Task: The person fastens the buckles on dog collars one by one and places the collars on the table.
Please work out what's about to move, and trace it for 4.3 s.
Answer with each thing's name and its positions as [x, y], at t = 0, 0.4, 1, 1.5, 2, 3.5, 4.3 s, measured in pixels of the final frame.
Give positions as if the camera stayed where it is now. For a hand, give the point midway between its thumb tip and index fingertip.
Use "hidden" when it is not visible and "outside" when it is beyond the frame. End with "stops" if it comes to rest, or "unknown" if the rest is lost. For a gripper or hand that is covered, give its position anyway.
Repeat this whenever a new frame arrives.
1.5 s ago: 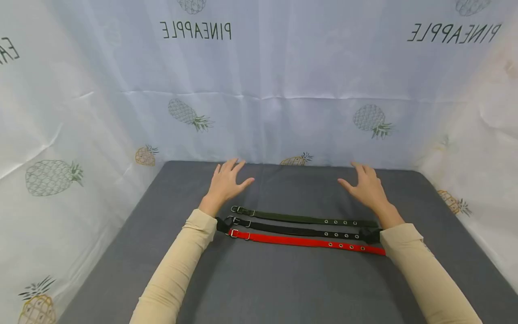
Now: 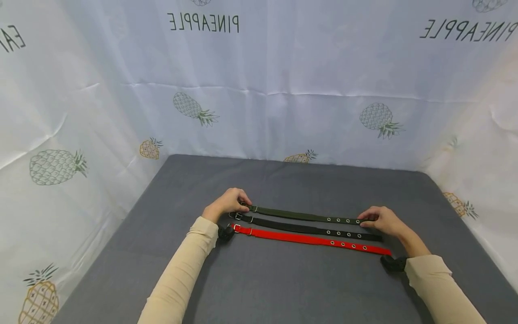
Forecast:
olive green dog collar: [305, 216] [305, 211] [305, 204] [304, 196] [302, 190] [301, 202] [301, 214]
left hand: [249, 210] [248, 206] [243, 198] [241, 190] [239, 188] [250, 181] [264, 185]
right hand: [362, 226] [362, 221] [362, 212] [367, 204] [368, 202] [354, 188] [333, 187]

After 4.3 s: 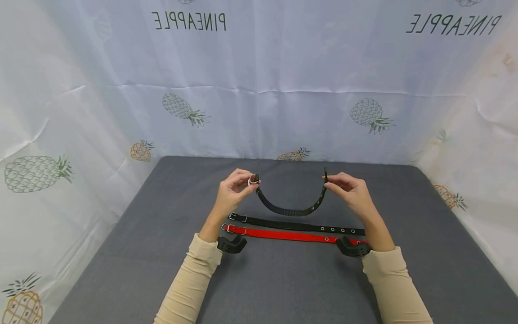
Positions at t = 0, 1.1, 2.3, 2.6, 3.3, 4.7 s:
olive green dog collar: [295, 212] [291, 225] [294, 220] [294, 220] [292, 221] [286, 225]
left hand: [256, 184] [274, 194] [283, 204] [283, 204] [285, 205] [281, 197]
right hand: [326, 184] [299, 194] [296, 200] [295, 201] [293, 202] [288, 192]

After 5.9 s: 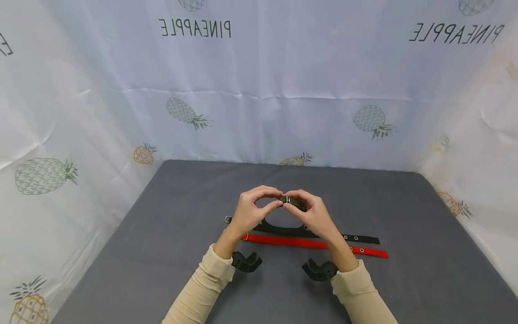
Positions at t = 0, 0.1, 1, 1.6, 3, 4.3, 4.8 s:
left hand: [282, 202] [283, 202] [277, 196] [261, 185] [284, 205] stops

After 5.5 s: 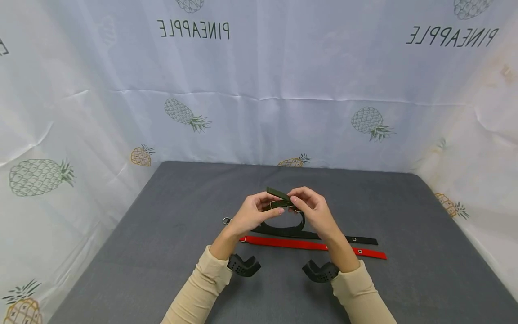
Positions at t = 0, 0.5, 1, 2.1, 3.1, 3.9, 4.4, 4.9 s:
right hand: [290, 199] [291, 200] [297, 196] [293, 201] [297, 206] [297, 209] [295, 209] [290, 208]

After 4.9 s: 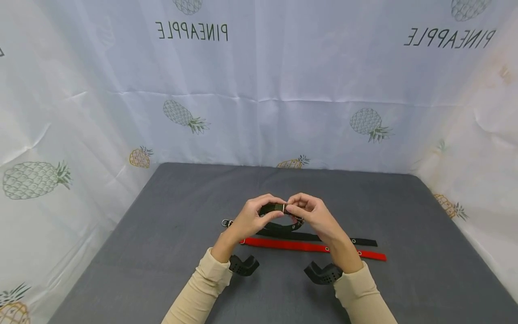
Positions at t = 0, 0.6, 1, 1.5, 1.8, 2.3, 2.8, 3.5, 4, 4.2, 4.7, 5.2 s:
olive green dog collar: [282, 228] [281, 227] [280, 227] [276, 221] [277, 220] [288, 212] [318, 197] [339, 195] [337, 191] stops
left hand: [285, 212] [283, 211] [280, 206] [272, 199] [272, 199] [262, 196] [246, 208] [240, 213] stops
right hand: [288, 209] [291, 216] [291, 209] [296, 207] [296, 206] [304, 201] [331, 197] [348, 202] [342, 214] [340, 217] [338, 222] [343, 219]

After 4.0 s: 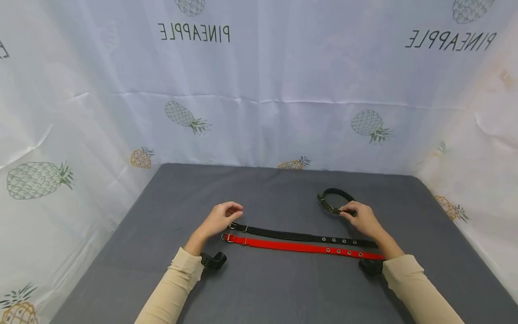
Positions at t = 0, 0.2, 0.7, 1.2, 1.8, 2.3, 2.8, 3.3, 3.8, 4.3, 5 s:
black dog collar: [299, 237] [299, 237] [299, 237] [299, 237] [299, 237] [300, 237] [303, 223] [301, 214] [303, 207] [302, 206] [300, 220]
left hand: [241, 215] [240, 215] [240, 215] [239, 216] [238, 227] [238, 233] [235, 221] [232, 215] [234, 208] [242, 205] [250, 197]
right hand: [343, 215] [341, 218] [339, 223] [344, 220] [362, 243] [366, 248] [365, 233] [366, 226] [370, 214] [361, 203] [345, 199]

